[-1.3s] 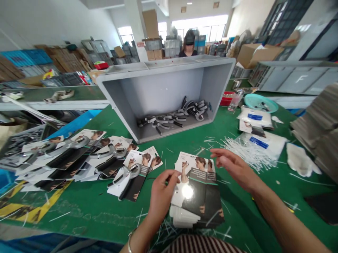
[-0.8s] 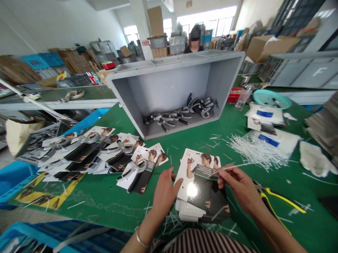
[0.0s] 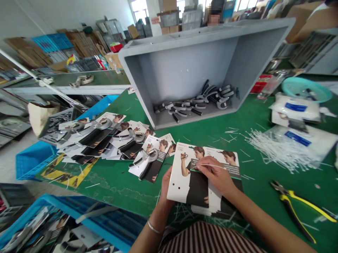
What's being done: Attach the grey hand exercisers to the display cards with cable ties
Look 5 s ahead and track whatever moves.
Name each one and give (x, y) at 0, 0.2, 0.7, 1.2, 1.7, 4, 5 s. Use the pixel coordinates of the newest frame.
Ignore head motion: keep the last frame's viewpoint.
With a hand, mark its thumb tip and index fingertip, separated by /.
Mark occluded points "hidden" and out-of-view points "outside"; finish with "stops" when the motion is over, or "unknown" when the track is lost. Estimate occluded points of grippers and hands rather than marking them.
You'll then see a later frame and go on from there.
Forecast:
printed display card: (189, 175) (192, 177) (195, 182) (199, 187) (195, 190) (193, 178) (202, 181)
white cable tie: (209, 166) (207, 172) (204, 170) (200, 169) (201, 174) (196, 177) hidden
left hand: (180, 169)/(182, 167) (186, 175)/(185, 178) (190, 180)/(188, 173) (193, 194)/(193, 184) (192, 190)/(193, 192) (177, 175)/(177, 167) (192, 185)/(190, 179)
right hand: (200, 167)/(198, 167) (197, 169)/(195, 171) (198, 171)/(197, 173) (202, 171)/(201, 172) (201, 177)/(200, 179) (198, 177)/(195, 179) (256, 164)/(251, 160)

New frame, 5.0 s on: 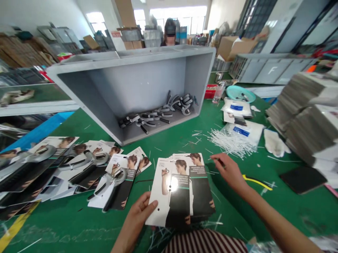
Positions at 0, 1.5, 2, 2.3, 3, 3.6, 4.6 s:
printed display card: (171, 190) (179, 179) (179, 178) (180, 177) (167, 175) (177, 194) (183, 197)
white cable tie: hidden hidden (217, 129) (213, 135) (214, 139) (201, 156) (196, 191)
left hand: (160, 199)/(160, 193) (165, 189)/(165, 185) (166, 189)/(166, 184) (164, 186)/(165, 183) (154, 184)/(151, 177) (148, 190)/(151, 186) (166, 173)/(169, 171)
right hand: (213, 160)/(210, 158) (228, 150)/(224, 145) (216, 128)/(215, 128) (214, 132)/(213, 132) (216, 148)/(216, 152) (197, 162)/(198, 164) (183, 177)/(178, 176)

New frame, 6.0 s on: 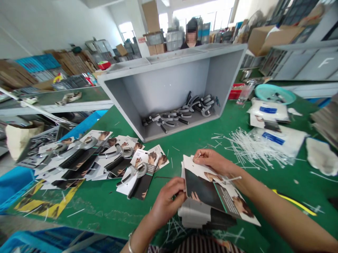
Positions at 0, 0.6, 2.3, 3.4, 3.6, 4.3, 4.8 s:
printed display card: (212, 191) (210, 200) (200, 183) stops
grey hand exerciser: hidden hidden (179, 122) (198, 181) (200, 180) stops
white cable tie: (224, 181) (224, 193) hidden (219, 203) stops
left hand: (186, 192)/(192, 195) (189, 179)/(188, 178) (177, 194)/(177, 183) (190, 166)/(195, 161) (201, 172)/(204, 172) (200, 173)/(203, 172) (201, 175)/(205, 173)
right hand: (195, 161)/(196, 162) (193, 167)/(191, 169) (183, 123)/(184, 122) (209, 187)/(201, 184) (204, 183)/(204, 185) (203, 176)/(203, 180) (204, 177)/(204, 182)

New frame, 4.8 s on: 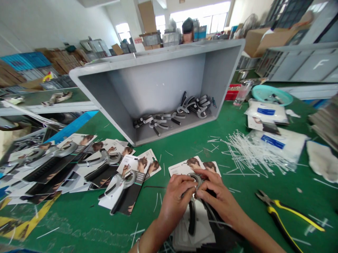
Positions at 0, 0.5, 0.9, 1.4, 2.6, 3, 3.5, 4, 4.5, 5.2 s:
grey hand exerciser: (195, 194) (195, 193) (195, 197) (196, 193) (194, 199) (196, 198) (198, 199) stops
white cable tie: (217, 222) (217, 222) (217, 222) hidden (192, 225) (194, 223) (194, 224) (196, 220) stops
left hand: (194, 188)/(199, 186) (193, 193)/(200, 190) (197, 192)/(198, 194) (204, 211)/(208, 217) (180, 222)/(184, 224) (187, 224)/(190, 224) (196, 228)/(199, 226) (197, 226)/(200, 225) stops
right hand: (198, 191)/(198, 196) (197, 190)/(198, 195) (197, 195)/(201, 198) (201, 191)/(195, 181) (202, 230)/(196, 233) (209, 234)/(203, 230) (209, 232)/(204, 232) (206, 221)/(209, 224) (205, 222)/(209, 225) (206, 223)/(211, 229)

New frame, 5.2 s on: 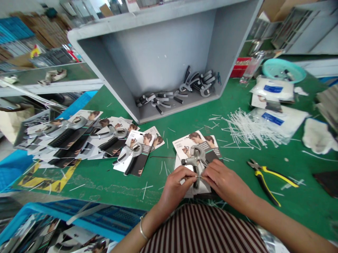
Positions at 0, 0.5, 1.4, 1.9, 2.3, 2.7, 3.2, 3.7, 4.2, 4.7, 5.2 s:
printed display card: (195, 162) (195, 162) (195, 162) (203, 160) (200, 164) (196, 161) (194, 161) (196, 161) (205, 172) stops
grey hand exerciser: (198, 162) (197, 162) (197, 160) (199, 161) (196, 162) (195, 159) (193, 159) (194, 160) (202, 173) stops
yellow and black cutting pliers: (262, 173) (262, 173) (262, 173) (263, 174) (245, 180) (216, 188) (214, 177) (210, 184) (212, 190) (212, 190) (210, 187)
white cable tie: (194, 177) (195, 180) (198, 175) (192, 173) (186, 169) hidden hidden hidden hidden hidden hidden
left hand: (196, 178)/(197, 178) (195, 179)/(197, 182) (192, 179)/(193, 172) (192, 172)/(185, 154) (180, 165)/(177, 159) (181, 162)/(177, 158) (181, 164)/(177, 159) (180, 160)/(180, 156) (187, 163)/(190, 156) stops
right hand: (203, 177)/(206, 181) (199, 181)/(201, 182) (208, 175)/(206, 178) (263, 190)/(271, 171) unknown

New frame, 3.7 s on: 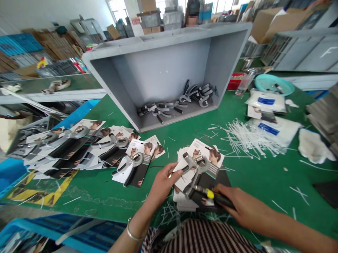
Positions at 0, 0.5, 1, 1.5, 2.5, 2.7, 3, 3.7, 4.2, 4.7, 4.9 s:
printed display card: (198, 171) (208, 183) (208, 183) (207, 184) (199, 177) (141, 160) (125, 164) stops
grey hand exerciser: (195, 170) (204, 184) (205, 184) (204, 185) (196, 177) (137, 162) (120, 164) stops
yellow and black cutting pliers: (212, 196) (216, 203) (215, 202) (212, 199) (218, 194) (247, 183) (255, 189) (268, 195) stops
white cable tie: hidden hidden hidden hidden hidden hidden hidden (244, 151) (210, 190) (228, 183) (233, 177)
left hand: (182, 170)/(182, 166) (189, 174)/(192, 166) (190, 176)/(193, 167) (190, 176)/(193, 168) (173, 169)/(176, 165) (123, 165)/(124, 160) (158, 170)/(155, 160) (179, 181)/(183, 170) (209, 195)/(213, 198) (205, 192)/(208, 196) (185, 177)/(180, 169)
right hand: (215, 207)/(215, 205) (227, 218)/(214, 214) (224, 215)/(214, 214) (221, 211)/(211, 208) (221, 203)/(215, 194) (247, 194)/(246, 184) (245, 170)/(244, 164) (244, 155)/(242, 155) (223, 194)/(214, 189) (215, 187)/(213, 191) (221, 181)/(217, 184)

